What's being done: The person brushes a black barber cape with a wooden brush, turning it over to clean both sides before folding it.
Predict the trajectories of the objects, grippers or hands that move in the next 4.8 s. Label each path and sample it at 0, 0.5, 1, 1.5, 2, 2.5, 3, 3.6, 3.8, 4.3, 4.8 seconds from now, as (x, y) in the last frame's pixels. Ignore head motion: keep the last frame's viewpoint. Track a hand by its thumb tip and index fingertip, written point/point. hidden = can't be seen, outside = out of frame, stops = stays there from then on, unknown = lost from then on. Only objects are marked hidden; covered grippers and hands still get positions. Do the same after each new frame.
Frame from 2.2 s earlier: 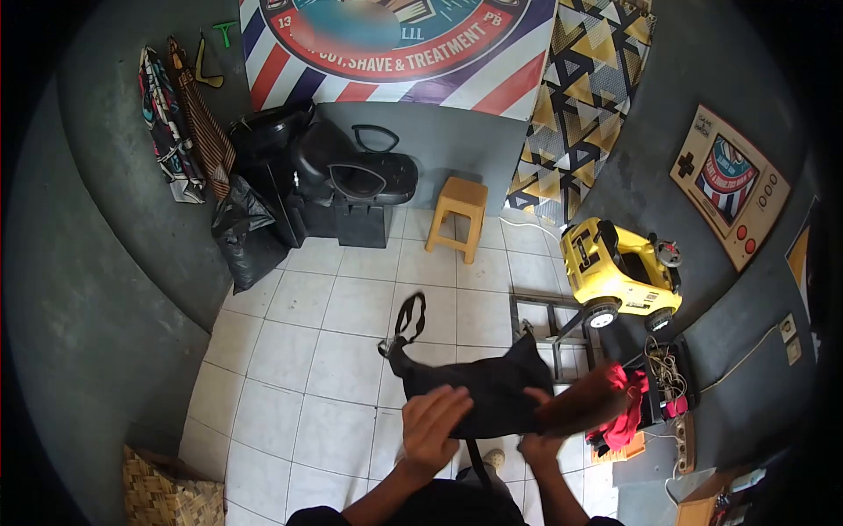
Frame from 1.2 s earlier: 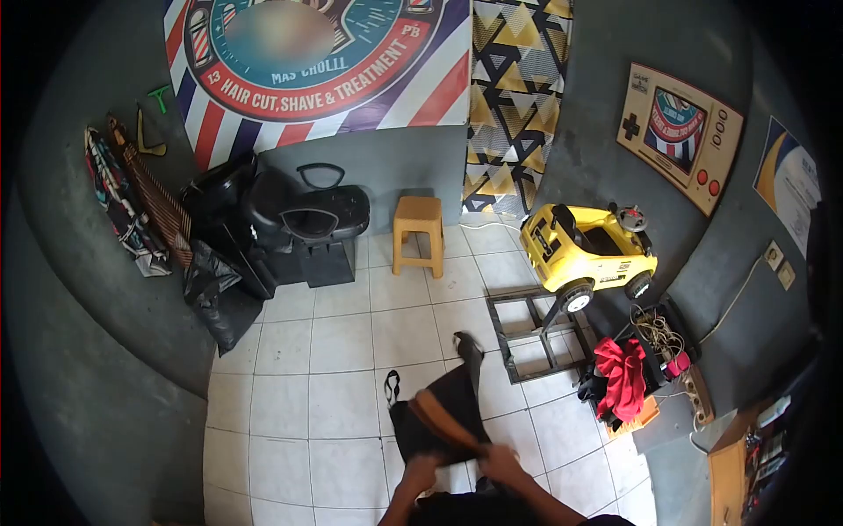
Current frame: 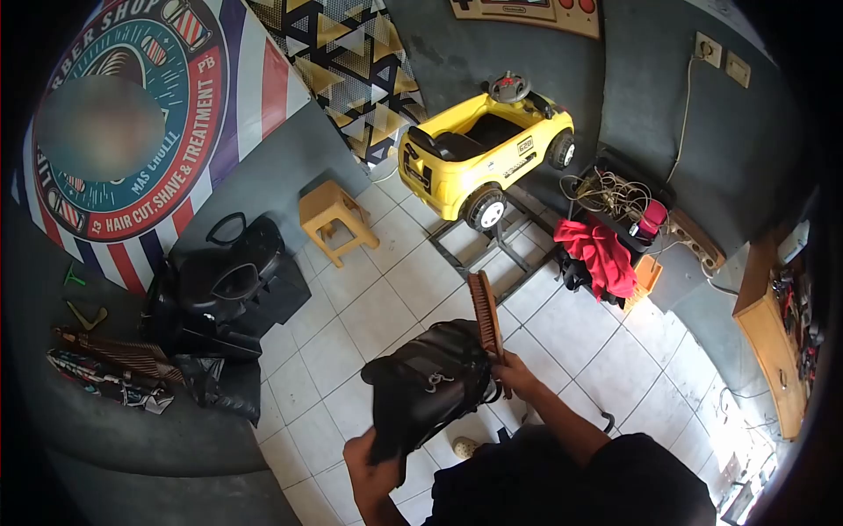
black barber apron with straps: (428, 381) (434, 426) (457, 423) (493, 440) (485, 428) (517, 407) (516, 400) (520, 421) (527, 418) (495, 390) (469, 408)
wooden brush: (487, 322) (483, 367) (485, 355) (433, 417) (516, 325) (504, 339) (511, 330) (542, 347) (568, 328) (508, 351) (548, 403)
left hand: (399, 438)/(401, 430) (396, 438)/(404, 442) (448, 439)/(451, 434) (466, 464)/(474, 458) (348, 433)/(370, 431) (503, 433)/(491, 400) (485, 403)/(481, 384) (517, 423)/(512, 409) (503, 416)/(497, 418) (466, 394)/(466, 386) (371, 437)/(366, 419)
right hand: (494, 373)/(488, 354) (496, 407)/(485, 398) (482, 415)/(460, 402) (493, 432)/(489, 428) (521, 375)/(519, 389) (513, 373)/(512, 388) (519, 378)/(518, 386) (544, 376)/(540, 395) (563, 360)/(557, 375) (540, 394)/(541, 389) (561, 405)/(568, 408)

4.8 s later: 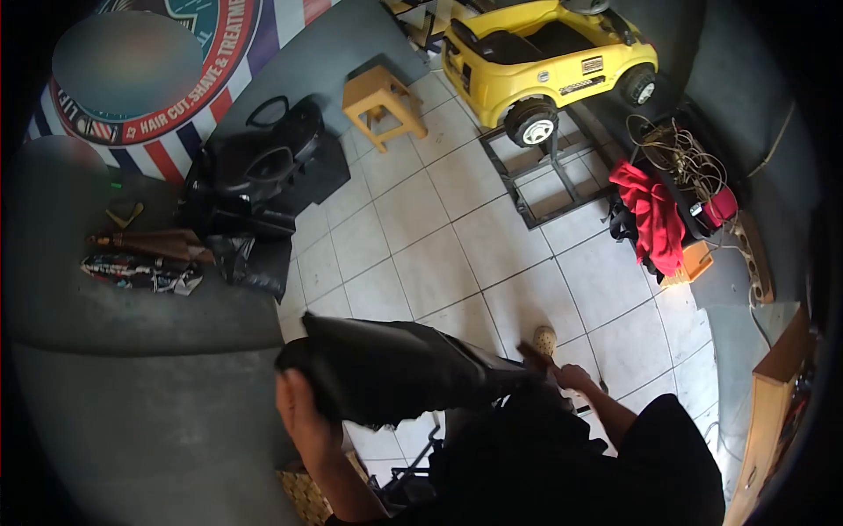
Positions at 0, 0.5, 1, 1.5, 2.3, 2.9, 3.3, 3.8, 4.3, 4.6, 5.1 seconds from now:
black barber apron with straps: (402, 371) (461, 338) (503, 318) (451, 355) (510, 346) (546, 330) (479, 314) (283, 403) (218, 379) (231, 365) (244, 344)
wooden brush: (540, 360) (498, 327) (463, 346) (564, 366) (548, 359) (549, 326) (477, 344) (485, 329) (386, 332) (341, 271) (369, 288)
left hand: (283, 377)/(295, 353) (402, 363)/(405, 347) (452, 355)/(446, 355) (372, 413)/(358, 401) (385, 408)/(385, 362) (455, 380)/(460, 362) (396, 393)/(408, 376) (256, 420)/(246, 416) (207, 379)/(197, 376) (208, 349)/(202, 348) (221, 324)/(223, 323)
right hand: (550, 369)/(558, 373) (540, 360)/(538, 356) (523, 379)/(524, 379) (577, 377)/(578, 383) (562, 376)/(560, 380) (568, 352)/(577, 351) (546, 328)/(550, 345) (500, 329)/(521, 323) (408, 346)/(423, 348) (366, 301)/(378, 312) (463, 335)/(471, 328)

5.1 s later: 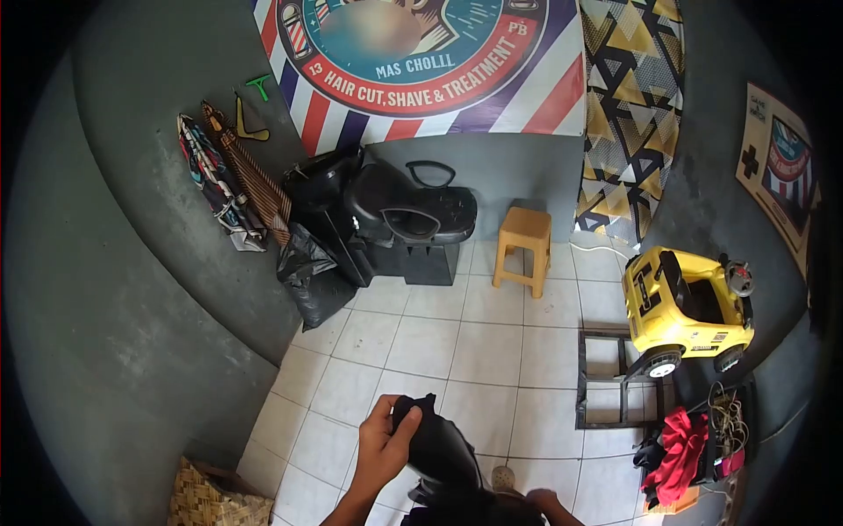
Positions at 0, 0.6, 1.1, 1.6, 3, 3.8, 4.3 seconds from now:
black barber apron with straps: (441, 454) (470, 437) (461, 462) (475, 473) (454, 442) (439, 423) (424, 420)
wooden brush: (495, 429) (497, 454) (479, 425) (498, 397) (518, 456) (500, 420) (513, 483)
left hand: (414, 411)/(411, 408) (430, 394)/(425, 397) (473, 444)/(466, 442) (459, 452)/(453, 460) (408, 408)/(392, 392) (418, 399)/(404, 391) (403, 398)/(387, 389)
right hand: (520, 497)/(525, 493) (508, 490)/(517, 483) (475, 489)/(493, 458) (511, 461)/(511, 453) (535, 479)/(535, 486) (523, 457)/(519, 467) (533, 487)/(538, 492)

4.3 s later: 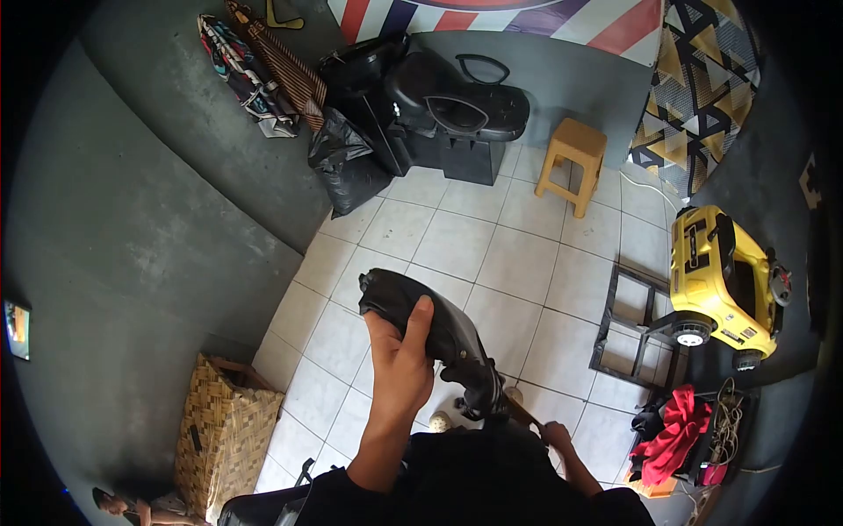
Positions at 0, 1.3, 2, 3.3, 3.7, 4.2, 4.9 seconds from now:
black barber apron with straps: (445, 335) (350, 323) (288, 345) (394, 384) (449, 375) (551, 336) (538, 280)
wooden brush: (520, 413) (479, 373) (489, 391) (454, 366) (521, 408) (524, 337) (524, 331)
left hand: (423, 303)/(406, 289) (342, 313)/(343, 316) (280, 350)/(275, 342) (424, 383)/(429, 371) (430, 372)/(443, 357) (531, 335)/(524, 333) (500, 305)/(524, 295)
right hand: (538, 423)/(541, 430) (499, 404)/(505, 406) (489, 415)/(494, 415) (474, 429)/(472, 423) (521, 423)/(525, 429) (546, 388)/(545, 388) (566, 332)/(574, 349)

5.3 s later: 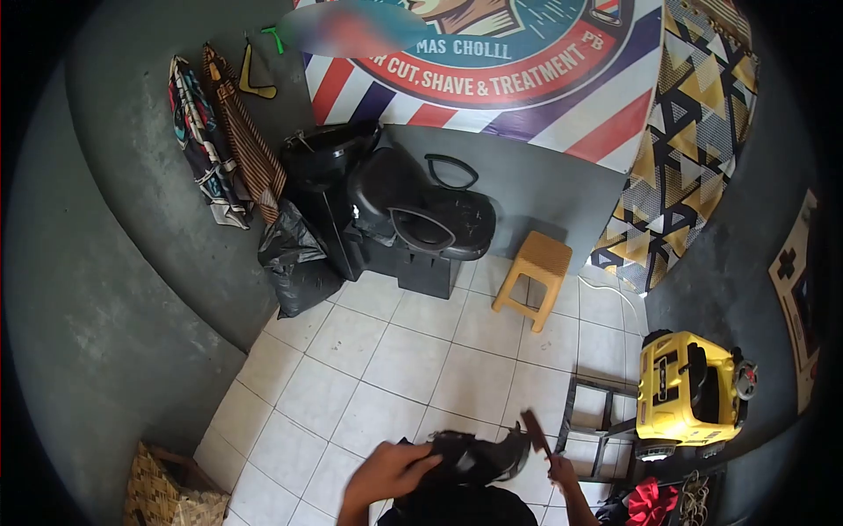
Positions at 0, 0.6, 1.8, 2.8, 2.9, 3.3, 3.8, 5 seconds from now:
black barber apron with straps: (472, 458) (417, 391) (454, 309) (454, 423) (451, 393) (441, 376) (442, 385) (460, 367)
wooden brush: (537, 435) (499, 353) (541, 235) (444, 405) (436, 334) (447, 385) (473, 302) (524, 282)
left hand: (437, 463)/(429, 465) (462, 426)/(459, 390) (417, 342)/(422, 298) (418, 428)/(427, 422) (405, 386)/(414, 374) (421, 431)/(428, 415) (387, 378)/(371, 373) (430, 373)/(426, 364)
right hand: (547, 458)/(545, 465) (466, 412)/(476, 401) (498, 296)/(496, 278) (490, 405)/(484, 402) (488, 365)/(480, 360) (490, 404)/(488, 397) (485, 368)/(489, 360) (510, 344)/(518, 340)

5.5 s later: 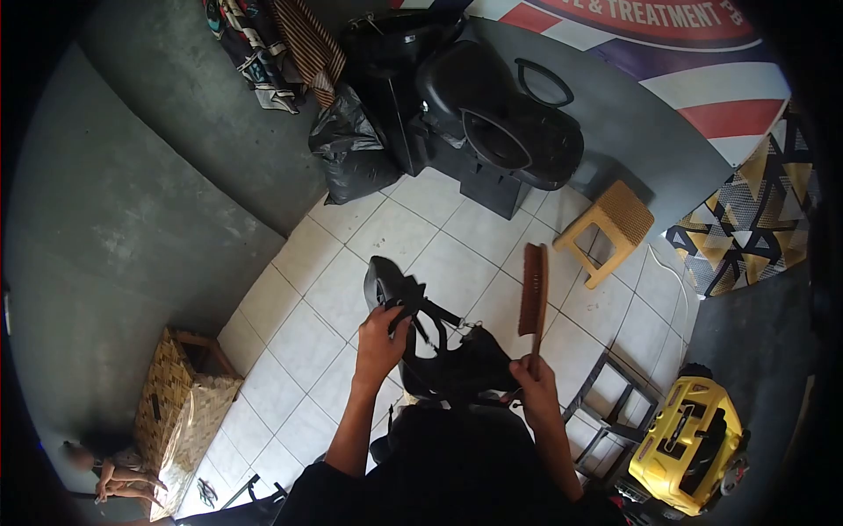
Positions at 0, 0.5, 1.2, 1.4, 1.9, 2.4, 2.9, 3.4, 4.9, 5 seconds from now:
black barber apron with straps: (454, 362) (449, 344) (458, 337) (449, 302) (374, 175) (324, 139) (292, 89) (294, 84) (216, 79) (219, 72)
wooden brush: (533, 297) (474, 285) (484, 231) (433, 212) (357, 110) (312, 99) (273, 72) (278, 36) (201, 76) (195, 72)
left hand: (408, 318)/(403, 306) (426, 331)/(436, 311) (439, 308)/(458, 287) (425, 283)/(430, 260) (358, 176)/(353, 160) (305, 143)/(303, 128) (259, 102)/(258, 92) (278, 106)/(281, 110) (206, 79)/(203, 74) (208, 77)/(206, 68)
right hand: (514, 363)/(522, 368) (478, 366)/(475, 348) (467, 317)/(468, 307) (461, 269)/(461, 261) (402, 133)/(399, 127) (345, 108)/(342, 105) (302, 75)/(302, 74) (282, 60)/(285, 60) (221, 67)/(220, 70) (216, 62)/(213, 65)

